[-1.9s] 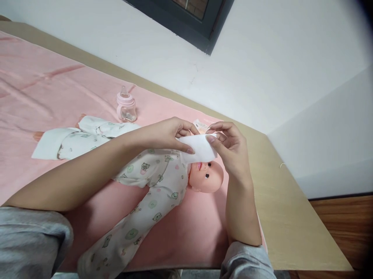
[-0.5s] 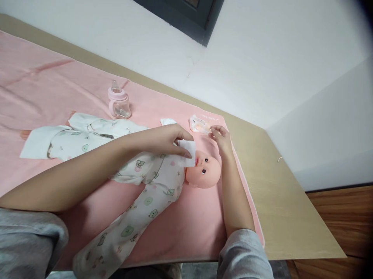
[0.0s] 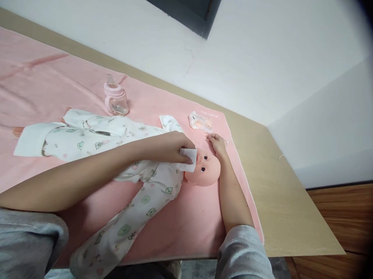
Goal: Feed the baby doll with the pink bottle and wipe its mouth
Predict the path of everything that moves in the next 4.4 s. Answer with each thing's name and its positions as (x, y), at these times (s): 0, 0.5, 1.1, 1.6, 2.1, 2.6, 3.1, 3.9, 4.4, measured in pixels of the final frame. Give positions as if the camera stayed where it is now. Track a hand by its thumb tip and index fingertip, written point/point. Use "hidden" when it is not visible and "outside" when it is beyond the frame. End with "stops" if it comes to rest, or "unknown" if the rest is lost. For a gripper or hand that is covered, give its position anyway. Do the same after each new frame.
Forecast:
white folded wipe: (189, 159) (189, 159) (190, 157) (190, 153) (191, 150) (192, 151) (195, 147) (196, 150) (192, 154)
left hand: (188, 160)/(184, 162) (187, 160)/(180, 159) (187, 157)/(181, 158) (188, 155)/(184, 155) (189, 152)/(185, 154) (189, 151)/(189, 154) (184, 145)/(194, 153) (184, 149)/(195, 158) (180, 150)/(192, 160)

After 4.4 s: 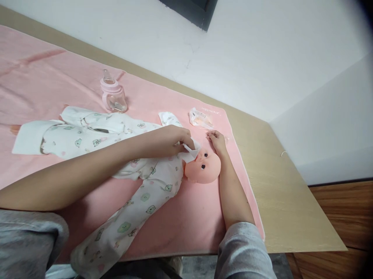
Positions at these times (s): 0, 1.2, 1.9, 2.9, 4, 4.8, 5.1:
white folded wipe: (191, 151) (190, 149) (190, 147) (199, 143) (197, 135) (202, 119) (215, 135)
left hand: (180, 147)/(191, 157) (187, 153)/(187, 155) (188, 151)/(182, 153) (184, 147)/(196, 154) (188, 140)/(195, 143) (142, 83)/(152, 79) (94, 64)/(98, 54)
right hand: (209, 134)/(208, 134) (208, 133)/(208, 134) (209, 134)/(208, 134) (209, 134)/(208, 134) (209, 133)/(208, 134) (204, 122)/(203, 123) (214, 133)/(214, 127)

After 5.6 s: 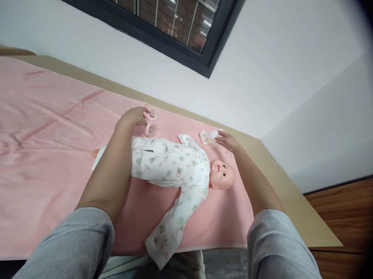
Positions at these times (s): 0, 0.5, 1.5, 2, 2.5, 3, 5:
pink baby bottle: (151, 124) (151, 125) (154, 126) (174, 115) (212, 137) (215, 140) (236, 153)
clear bottle cap: hidden hidden (230, 154) (238, 151) (243, 135) (235, 136) (245, 146)
left hand: (149, 126)/(150, 116) (152, 130)/(151, 124) (155, 132)/(158, 122) (176, 122)/(178, 107) (210, 146)/(219, 127) (213, 150)/(222, 127) unknown
right hand: (217, 139)/(217, 131) (226, 140)/(226, 136) (227, 156)/(235, 151) (232, 149)/(239, 147) (237, 141)/(247, 124) (222, 148)/(239, 121) (230, 154)/(246, 152)

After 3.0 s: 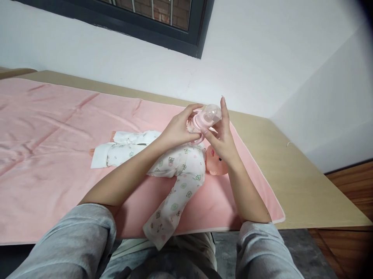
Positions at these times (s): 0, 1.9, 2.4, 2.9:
pink baby bottle: (199, 123) (237, 137) stops
clear bottle cap: (212, 115) (247, 127) stops
right hand: (202, 130)/(222, 97) (230, 138)/(249, 134) unknown

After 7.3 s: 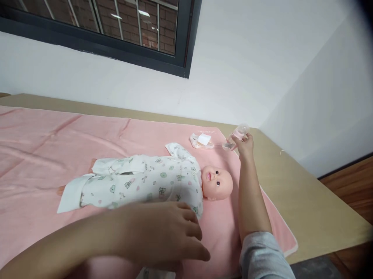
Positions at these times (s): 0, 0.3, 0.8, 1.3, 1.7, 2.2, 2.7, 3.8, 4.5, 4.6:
pink baby bottle: (234, 139) (222, 132) (192, 147) (189, 148) (186, 150) (153, 131) (139, 136) (138, 141) stops
clear bottle cap: (243, 130) (239, 116) (204, 133) (199, 135) (212, 136) (240, 136) (226, 151) (226, 151) (229, 153) (229, 153)
left hand: (187, 269)/(206, 269) (185, 164)/(196, 147) (192, 166)/(185, 131) (189, 163)/(182, 131) (187, 162)/(182, 130) (162, 140)/(157, 120) (143, 141)/(136, 126) (133, 146)/(116, 122) (203, 157)/(204, 149) (211, 159)/(213, 154)
right hand: (232, 136)/(244, 132) (225, 129)/(229, 122) (188, 157)/(195, 130) (185, 158)/(191, 130) (204, 145)/(213, 120) (235, 133)/(244, 128) (222, 153)/(229, 148) (221, 153)/(229, 147) (223, 148)/(233, 145) (224, 147)/(234, 144)

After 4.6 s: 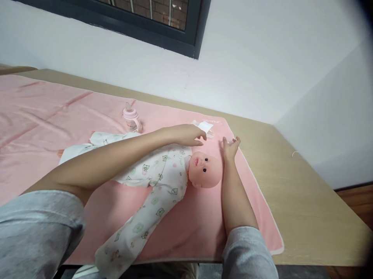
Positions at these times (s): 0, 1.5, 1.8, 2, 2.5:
right hand: (225, 138)/(236, 137) (176, 187)/(194, 183) (181, 186)/(193, 184) (184, 185)/(196, 185) (195, 184)/(199, 181)

